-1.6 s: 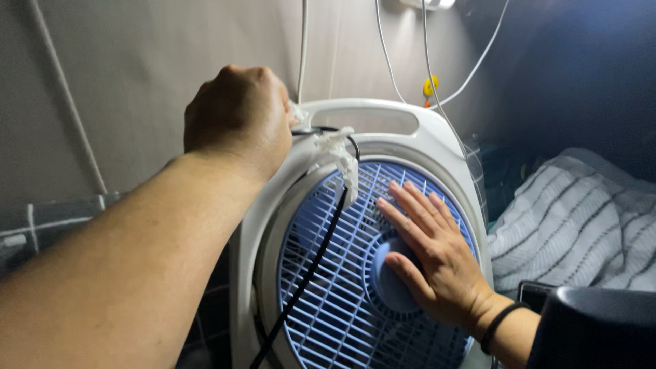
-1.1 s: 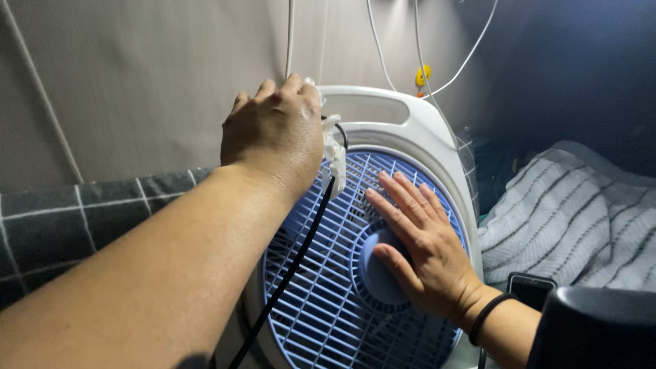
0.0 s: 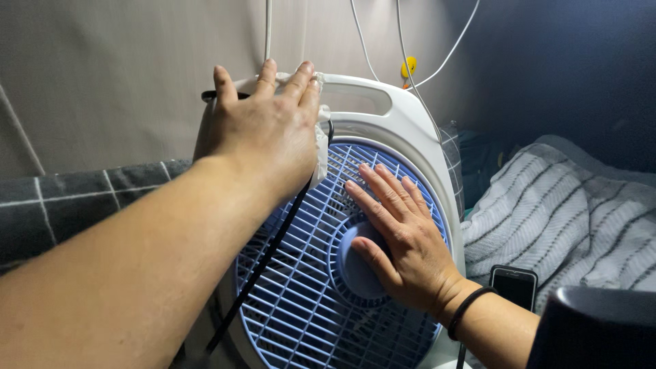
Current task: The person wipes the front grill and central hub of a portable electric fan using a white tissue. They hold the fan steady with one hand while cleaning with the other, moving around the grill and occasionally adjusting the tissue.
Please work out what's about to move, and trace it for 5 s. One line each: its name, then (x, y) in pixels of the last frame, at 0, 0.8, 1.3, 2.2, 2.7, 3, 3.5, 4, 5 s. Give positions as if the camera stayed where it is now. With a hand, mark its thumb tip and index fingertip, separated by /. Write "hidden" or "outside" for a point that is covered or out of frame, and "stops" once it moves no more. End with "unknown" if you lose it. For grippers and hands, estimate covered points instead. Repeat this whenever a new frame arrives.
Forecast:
white tissue: (323, 133) (322, 129) (311, 131) (350, 94) (376, 142) (379, 133) (383, 117) (364, 149) (370, 156)
left hand: (300, 124)/(312, 76) (297, 140)/(315, 78) (286, 115)/(297, 84) (354, 151)/(356, 109) (367, 142)/(355, 136) (386, 163)/(368, 135) (368, 116)/(356, 130) (347, 103)/(358, 107) (361, 146)/(368, 136)

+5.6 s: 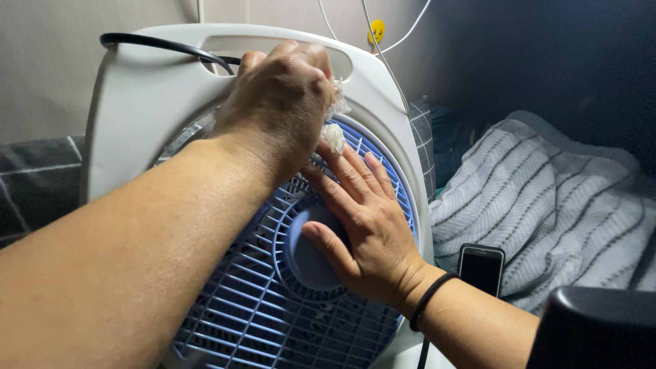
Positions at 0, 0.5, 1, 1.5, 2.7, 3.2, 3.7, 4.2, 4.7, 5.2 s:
white tissue: (334, 121) (354, 101) (354, 99) (355, 110) hidden (340, 116) (326, 106) (327, 125) (321, 126) (316, 130)
left hand: (321, 115)/(324, 104) (324, 143)/(343, 132) (320, 131)/(336, 113) (323, 138)/(350, 107) (333, 152)/(346, 133) (322, 150)/(335, 89) (294, 122)/(321, 87) (307, 137)/(332, 97) (299, 127)/(317, 99) (300, 106)/(303, 104)
right hand: (306, 227)/(302, 160) (308, 228)/(309, 162) (309, 228)/(307, 164) (307, 227)/(306, 167) (313, 230)/(306, 183) (308, 227)/(308, 162) stops

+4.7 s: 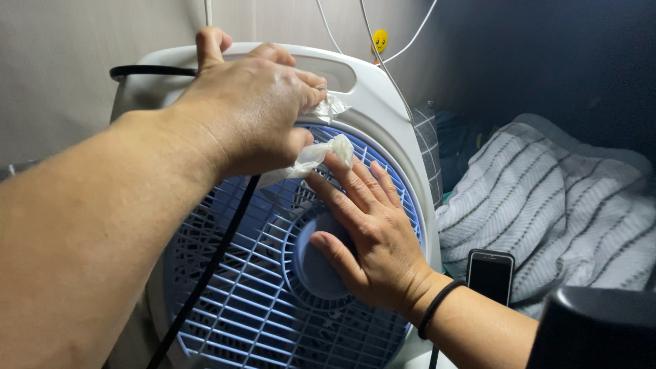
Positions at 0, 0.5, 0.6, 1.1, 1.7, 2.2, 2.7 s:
white tissue: (325, 135) (321, 140) (322, 139) (323, 139) (315, 144) (338, 132) (324, 142)
left hand: (304, 137)/(321, 109) (304, 117)/(308, 115) (305, 120)/(309, 113) (307, 125)/(314, 109) (278, 106)/(271, 121) (321, 158)/(323, 118) (280, 120)/(287, 120)

